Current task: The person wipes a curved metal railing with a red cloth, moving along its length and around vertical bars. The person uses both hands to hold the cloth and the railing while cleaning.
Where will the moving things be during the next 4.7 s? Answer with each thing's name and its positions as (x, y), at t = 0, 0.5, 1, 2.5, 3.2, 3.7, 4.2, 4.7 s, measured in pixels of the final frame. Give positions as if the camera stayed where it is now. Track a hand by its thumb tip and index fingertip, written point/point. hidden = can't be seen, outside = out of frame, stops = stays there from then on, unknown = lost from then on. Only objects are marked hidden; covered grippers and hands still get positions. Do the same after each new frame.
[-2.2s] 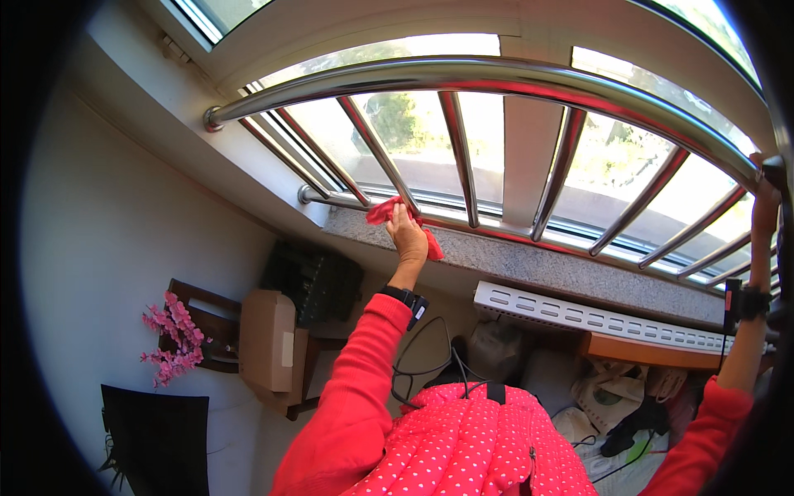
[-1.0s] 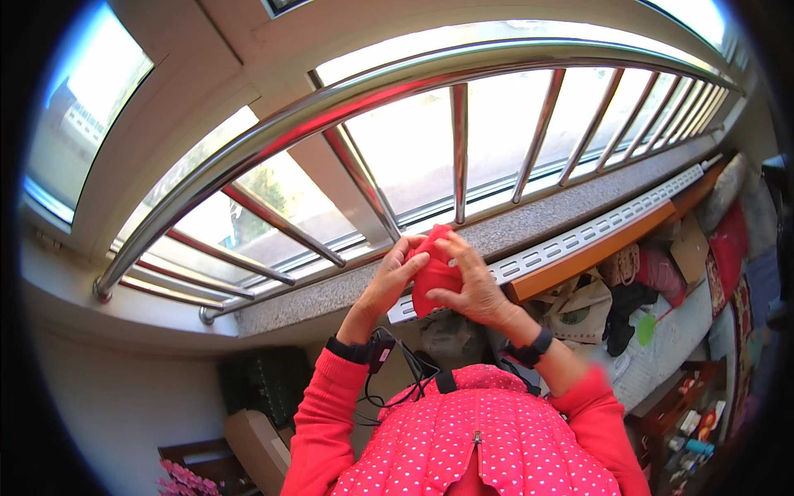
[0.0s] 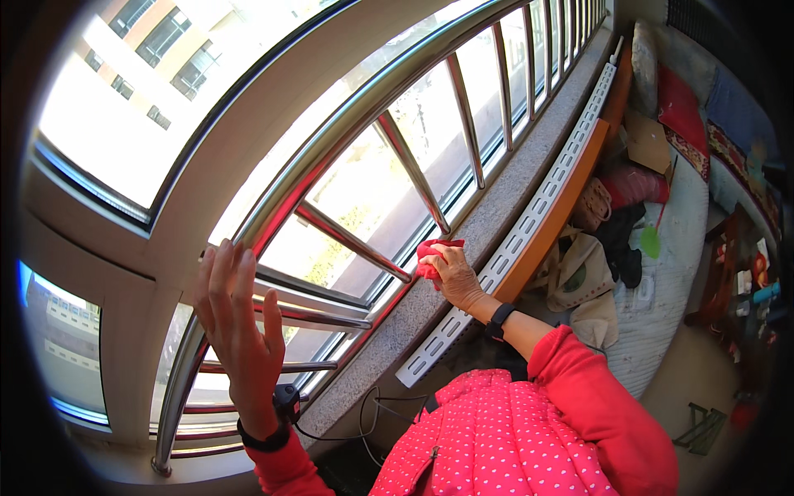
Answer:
red cloth: (432, 258) (465, 212) (501, 167) (544, 114) (543, 120) (507, 166) (434, 265) (454, 236)
left hand: (265, 290)/(250, 255) (342, 157)/(306, 128) (325, 153)/(288, 151) (311, 187)/(255, 189) (326, 180)/(259, 194) (346, 149)/(300, 131) (241, 294)/(208, 283) (240, 297)/(204, 294)
right hand: (434, 272)/(428, 256) (468, 203)/(481, 188) (512, 151)/(519, 150) (561, 101)/(549, 104) (558, 108)/(541, 107) (521, 152)/(505, 149) (444, 249)/(429, 251) (472, 217)/(446, 218)

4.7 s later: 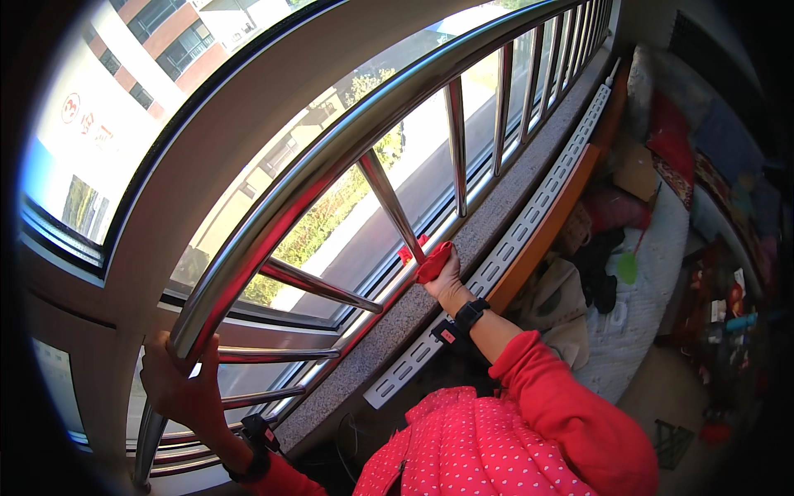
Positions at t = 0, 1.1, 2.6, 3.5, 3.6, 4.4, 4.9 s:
red cloth: (429, 259) (469, 227) (472, 226) (366, 352) (355, 364) (323, 391) (280, 434)
left hand: (205, 337)/(169, 337) (212, 370)/(163, 350) (142, 419)/(148, 411) (300, 452)/(292, 435) (319, 438)/(316, 424) (313, 394)/(312, 379) (273, 439)/(271, 429)
right hand: (449, 240)/(422, 239) (480, 212)/(461, 210) (482, 209)/(463, 207) (365, 332)/(351, 338) (356, 345)/(342, 352) (294, 409)/(277, 408) (228, 237)/(221, 220)

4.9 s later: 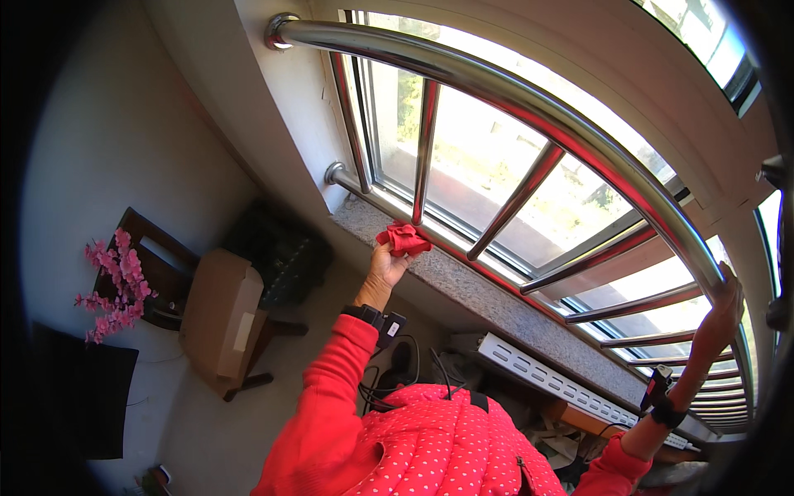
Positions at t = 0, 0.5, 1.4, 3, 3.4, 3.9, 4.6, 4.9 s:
red cloth: (403, 239) (348, 201) (437, 264) (742, 370) (750, 374) (751, 388) (750, 383) (752, 389)
left hand: (394, 232)/(403, 225) (333, 188)/(349, 179) (435, 239)/(456, 244) (699, 315)/(743, 302) (715, 347)/(747, 331) (720, 364)/(748, 350) (703, 323)/(735, 292) (690, 307)/(709, 291)
right hand: (726, 285)/(724, 264) (731, 290)/(725, 270) (726, 279)/(722, 265) (741, 365)/(752, 371) (755, 376)/(758, 377) unknown

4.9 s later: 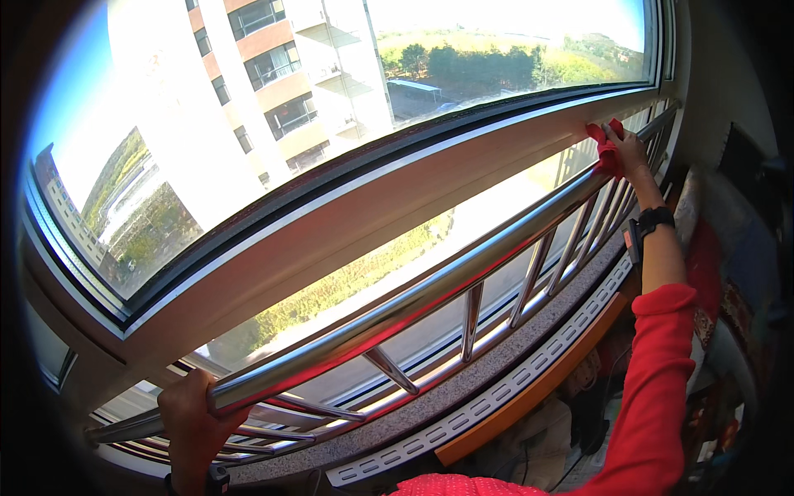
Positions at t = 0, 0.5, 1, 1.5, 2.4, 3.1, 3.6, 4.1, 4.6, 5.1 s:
red cloth: (607, 148) (570, 180) (374, 320) (240, 393) (126, 418) (104, 422) (102, 420) (102, 423) (121, 417) (157, 409)
left hand: (246, 406)/(216, 396) (260, 395)/(217, 394) (263, 384)/(226, 376) (247, 433)/(188, 382) (134, 426)/(113, 412) (108, 420)/(95, 418) (100, 424)/(94, 421) (92, 421)/(91, 418) (116, 422)/(109, 414) (163, 415)/(140, 401)
right hand: (602, 122)/(608, 138) (557, 156)/(575, 166) (343, 292)/(374, 283) (210, 373)/(237, 352) (273, 307)/(310, 306) (299, 290)/(326, 299) (294, 308)/(320, 307) (249, 340)/(279, 331) (219, 359)/(243, 352) (223, 365)/(235, 361)

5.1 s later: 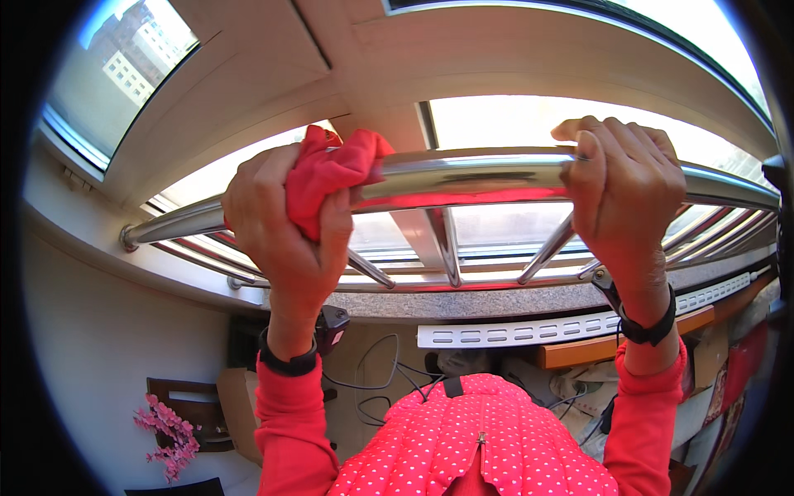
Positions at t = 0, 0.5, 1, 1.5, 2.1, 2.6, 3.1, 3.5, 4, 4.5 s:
red cloth: (333, 171) (581, 169) (667, 192) (716, 180) (748, 188) (771, 190) (780, 198) (776, 195) (770, 190) (754, 180)
left hand: (338, 185)/(302, 149) (579, 178)/(582, 122) (680, 197)/(688, 159) (592, 190)/(590, 136) (565, 177)/(574, 134) (524, 173)/(534, 131) (591, 192)/(575, 143) (618, 204)/(598, 146) (639, 205)/(606, 152) (629, 213)/(604, 148)
right hand: (578, 133)/(575, 138) (677, 169)/(648, 123) (673, 223)/(696, 141) (746, 178)/(748, 174) (755, 183)/(757, 183) unknown

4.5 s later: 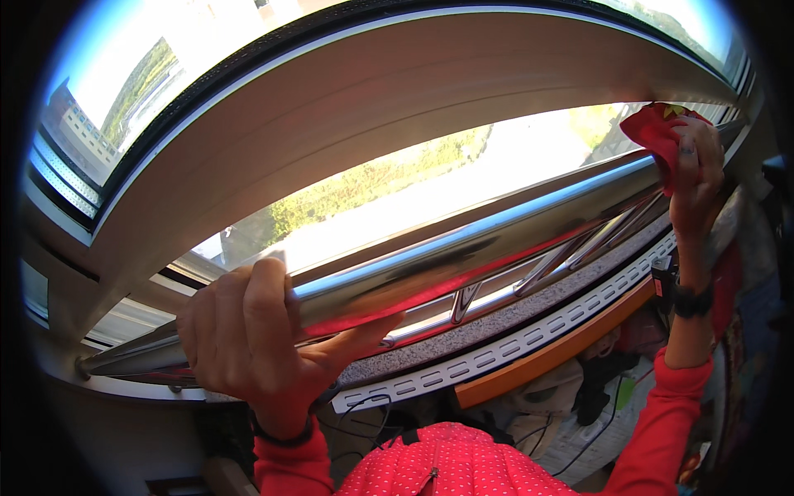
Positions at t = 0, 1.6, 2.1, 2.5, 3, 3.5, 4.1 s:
red cloth: (659, 134) hidden hidden (675, 113) (688, 129) (698, 142) (659, 180)
left hand: (385, 304)/(277, 267) (256, 267)/(194, 248) (266, 256)/(214, 240) (251, 256)/(205, 235) (319, 275)/(223, 284) (329, 270)/(235, 273) (285, 246)/(222, 230)

